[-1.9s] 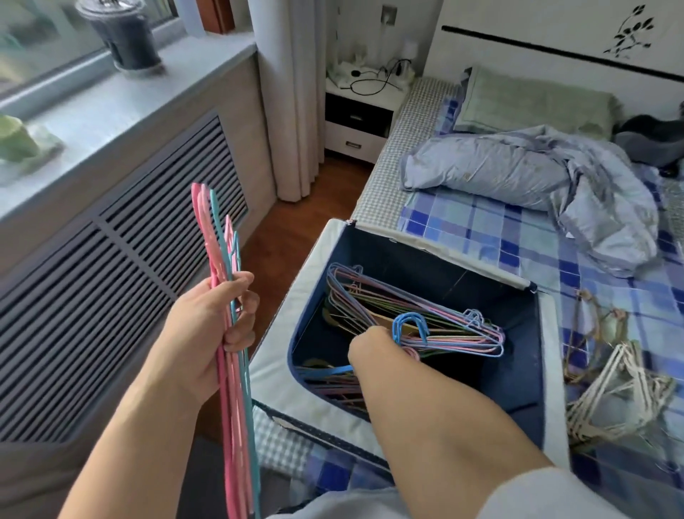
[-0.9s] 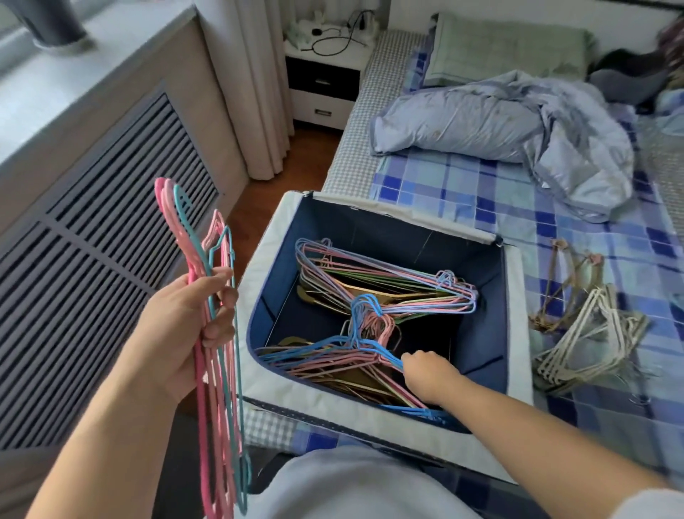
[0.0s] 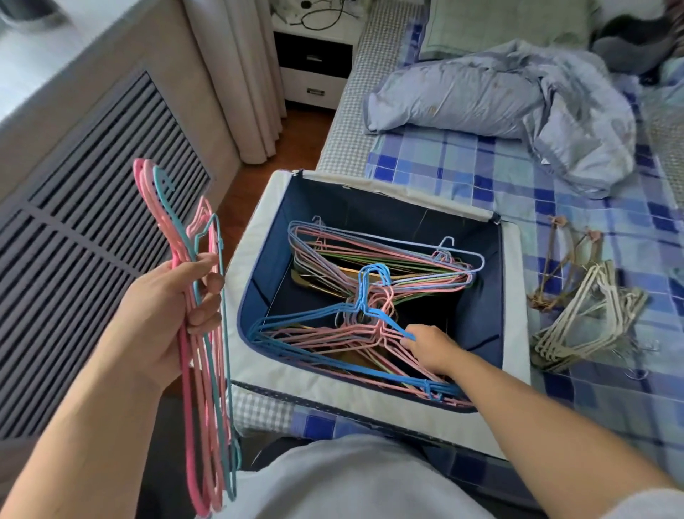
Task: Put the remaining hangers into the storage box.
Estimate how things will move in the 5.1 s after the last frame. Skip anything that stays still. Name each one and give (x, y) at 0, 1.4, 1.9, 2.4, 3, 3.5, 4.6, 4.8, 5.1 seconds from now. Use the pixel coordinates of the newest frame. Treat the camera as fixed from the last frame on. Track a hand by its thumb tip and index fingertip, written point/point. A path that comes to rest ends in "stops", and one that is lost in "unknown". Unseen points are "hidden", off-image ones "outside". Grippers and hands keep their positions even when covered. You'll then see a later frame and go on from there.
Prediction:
bunch of pink and teal hangers: (201, 332) (205, 325) (228, 276) (422, 232) (393, 250) (406, 263) (343, 228) (323, 244) (364, 260)
left hand: (218, 261)/(219, 265) (221, 257)/(223, 259) (256, 200)/(274, 201) (464, 209)/(472, 209) (441, 136)/(476, 132) (428, 131)/(465, 130) (230, 220)/(228, 214) (136, 121)/(183, 146) (252, 172)/(252, 176)
right hand: (401, 339)/(415, 347) (397, 344)/(404, 349) (376, 289)/(395, 306) (406, 117)/(411, 94) (369, 210)/(355, 174) (369, 212)/(350, 193) (333, 263)/(348, 270) (331, 288)/(333, 299) (366, 289)/(372, 303)

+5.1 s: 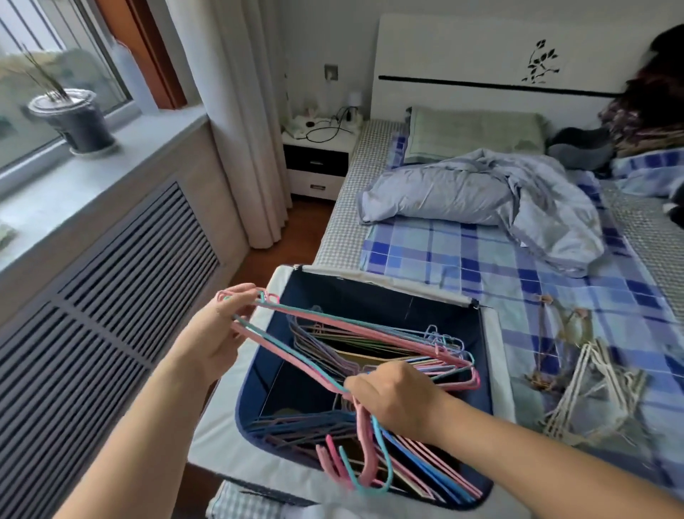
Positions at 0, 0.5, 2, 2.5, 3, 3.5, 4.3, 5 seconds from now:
bunch of pink and teal hangers: (351, 353) (371, 350) (380, 344) stops
left hand: (259, 282)/(258, 282) (266, 319)/(263, 319) (325, 430)/(328, 419) (366, 393)/(374, 404) (602, 411)/(623, 417) outside outside outside
right hand: (353, 379)/(360, 393) (378, 381)/(377, 379) (385, 365)/(374, 347) (544, 427)/(530, 399) outside outside outside outside

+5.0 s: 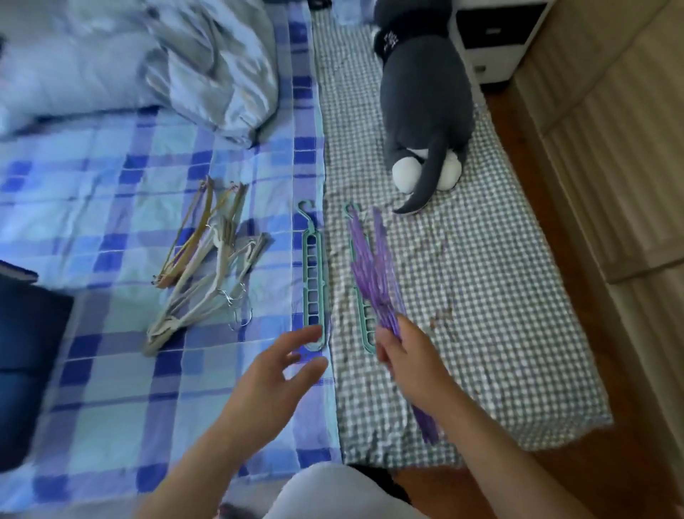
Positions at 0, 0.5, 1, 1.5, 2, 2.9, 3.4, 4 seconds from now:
bunch of purple hangers: (387, 316) outside outside outside outside outside outside outside
left hand: (323, 356)/(323, 328) outside outside outside outside outside outside outside
right hand: (374, 327)/(374, 347) outside outside outside outside outside outside outside

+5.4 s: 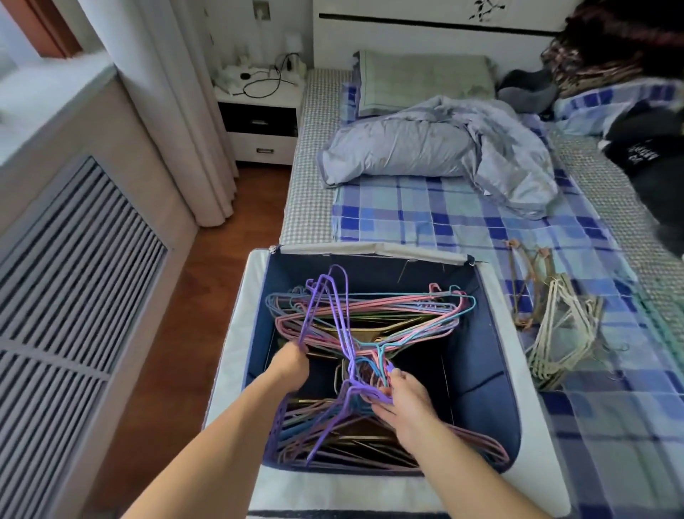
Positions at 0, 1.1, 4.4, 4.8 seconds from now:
bunch of purple hangers: (318, 364) (303, 363) (288, 378) (297, 372)
left hand: (299, 355)/(301, 354) (279, 367)/(282, 362) (273, 398)/(260, 395) (273, 391)/(264, 387)
right hand: (392, 373)/(381, 376) (377, 368)/(371, 357) (354, 351)/(357, 341) (373, 359)/(369, 356)

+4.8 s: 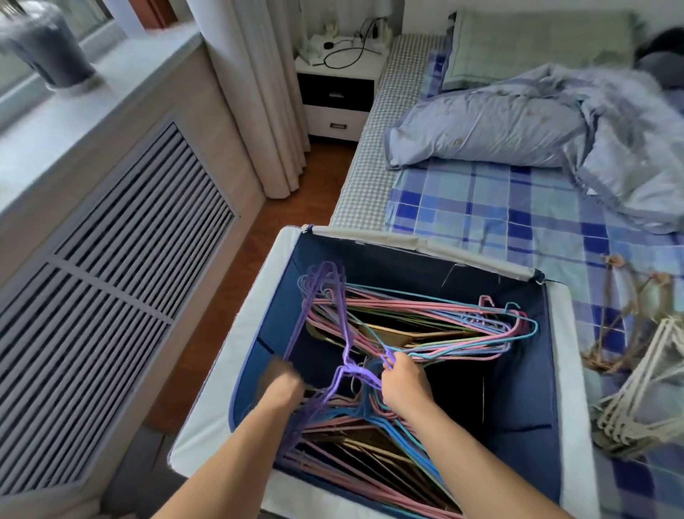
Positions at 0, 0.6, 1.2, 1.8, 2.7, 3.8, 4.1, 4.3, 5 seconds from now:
bunch of white hangers: (647, 391) (647, 391) (647, 391) (647, 391) outside (486, 429) (486, 466) (429, 432) (383, 400)
left hand: (283, 375)/(277, 368) (302, 371)/(297, 363) (579, 451)/(607, 466) (628, 422)/(627, 423) outside (554, 395)/(535, 470) (418, 301)/(435, 336) (419, 289)/(412, 326) (436, 287)/(434, 296)
right hand: (391, 368)/(389, 363) (382, 339)/(392, 325) outside (652, 417)/(643, 427) outside (480, 467)/(469, 432) (455, 488)/(447, 457) (367, 432)/(390, 397) (341, 366)/(362, 358)

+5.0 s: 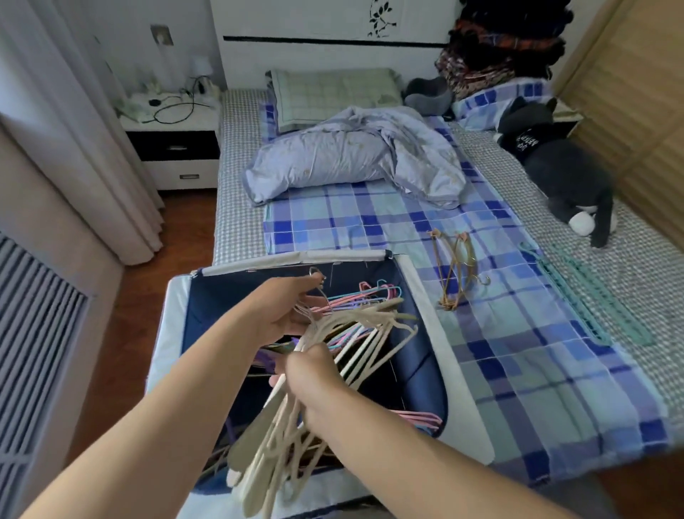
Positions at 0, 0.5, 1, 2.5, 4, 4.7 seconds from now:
bunch of white hangers: (315, 385) (343, 361) (343, 364) (399, 352) hidden hidden
pair of gold hangers: (454, 270) (454, 270) (454, 270) (454, 270) (469, 265) (491, 279)
teal multi-slot hanger: (570, 296) (570, 296) (570, 296) (570, 296) (570, 296) (597, 291)
teal multi-slot hanger: (611, 302) (611, 302) (611, 302) (611, 302) (611, 302) (604, 285)
left hand: (323, 279)/(325, 288) (312, 274)/(320, 288) (288, 307)/(306, 324) (320, 362)/(327, 374) (484, 297)/(484, 298) (506, 307)/(510, 305)
right hand: (272, 366)/(287, 356) (316, 350)/(328, 334) (314, 374)/(319, 382) (403, 345)/(399, 327) (561, 301)/(577, 290) (592, 299)/(607, 289)

